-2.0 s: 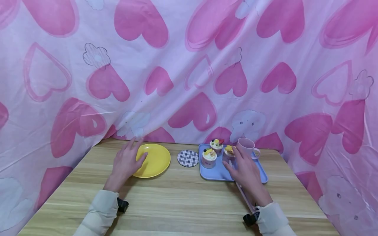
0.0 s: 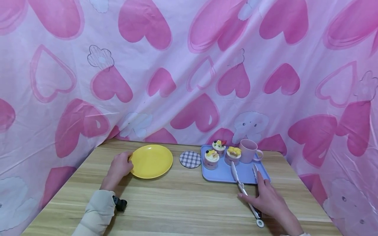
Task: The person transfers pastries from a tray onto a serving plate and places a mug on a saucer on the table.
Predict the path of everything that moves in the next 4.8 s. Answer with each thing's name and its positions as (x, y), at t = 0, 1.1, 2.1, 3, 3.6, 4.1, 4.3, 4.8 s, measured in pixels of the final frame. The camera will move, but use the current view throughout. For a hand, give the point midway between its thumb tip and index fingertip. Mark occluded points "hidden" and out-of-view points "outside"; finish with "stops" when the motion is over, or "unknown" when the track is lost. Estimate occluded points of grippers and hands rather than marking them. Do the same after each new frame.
metal tongs with white tips: (250, 190) (249, 187) (250, 181) (246, 179) (248, 177) (248, 176) stops

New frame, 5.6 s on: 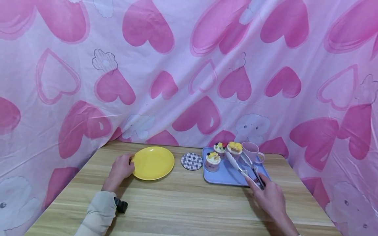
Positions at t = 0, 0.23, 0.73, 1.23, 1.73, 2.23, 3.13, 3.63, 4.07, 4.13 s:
metal tongs with white tips: (250, 172) (249, 172) (247, 169) (238, 165) (230, 163) (219, 164) (202, 167) (196, 169) (192, 170) (191, 170)
cupcake with yellow mango topping: (234, 150) (235, 149) (231, 145) (222, 142) (212, 140) (203, 142) (185, 148) (178, 151) (174, 154) (174, 154)
right hand: (255, 176) (254, 175) (248, 176) (240, 172) (231, 171) (221, 172) (205, 171) (199, 172) (196, 173) (195, 174)

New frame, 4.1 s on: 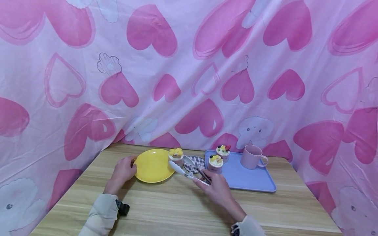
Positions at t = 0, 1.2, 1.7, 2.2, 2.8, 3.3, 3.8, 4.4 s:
metal tongs with white tips: (194, 172) (188, 171) (183, 170) (178, 168) (178, 169) (180, 168) (183, 168) (188, 167)
cupcake with yellow mango topping: (176, 157) (170, 156) (167, 154) (162, 154) stops
right hand: (198, 176) (190, 178) (185, 177) (180, 173) (180, 176) (181, 173) (186, 172) (190, 172)

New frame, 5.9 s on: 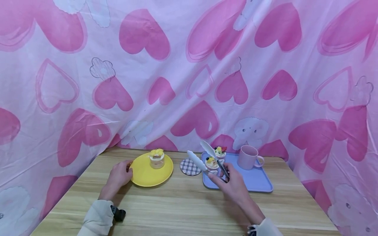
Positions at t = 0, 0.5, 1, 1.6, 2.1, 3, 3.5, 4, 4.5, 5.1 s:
metal tongs with white tips: (215, 168) (223, 168) (225, 170) (225, 172) (226, 175) (225, 175) (226, 173) (225, 173) (223, 172) (212, 172)
cupcake with blueberry and yellow fruit: (212, 165) (212, 165) (212, 165) (212, 165) (212, 165) (213, 165) (212, 163) (210, 163) (207, 162) (196, 162)
right hand: (216, 172) (225, 172) (227, 175) (228, 178) (228, 180) (228, 180) (227, 178) (227, 177) (223, 174) (212, 175)

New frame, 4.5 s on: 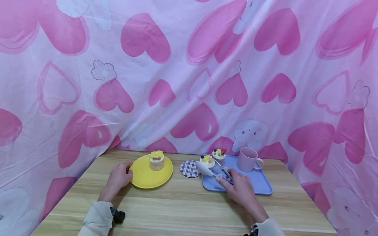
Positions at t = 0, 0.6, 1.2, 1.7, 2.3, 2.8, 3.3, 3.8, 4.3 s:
metal tongs with white tips: (222, 174) (212, 174) (203, 176) (196, 177) (187, 178) (182, 179) (175, 179) (180, 183) (183, 185)
cupcake with blueberry and yellow fruit: (207, 163) (196, 163) (187, 165) (181, 167) (172, 169) (167, 169) (160, 170) (160, 171) (158, 172)
right hand: (223, 176) (212, 177) (203, 178) (197, 180) (188, 184) (182, 184) (177, 187) (181, 190) (184, 193)

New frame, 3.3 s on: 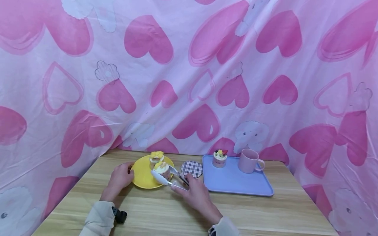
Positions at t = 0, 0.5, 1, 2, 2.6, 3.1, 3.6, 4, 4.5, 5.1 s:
metal tongs with white tips: (177, 180) (181, 184) (185, 185) (172, 187) (181, 189) (192, 185) (197, 179) (201, 175) (210, 169) (218, 165)
cupcake with blueberry and yellow fruit: (162, 170) (161, 171) (159, 172) (147, 173) stops
right hand: (178, 187) (182, 191) (185, 193) (173, 195) (181, 196) (193, 190) (197, 184) (202, 179) (211, 172) (219, 169)

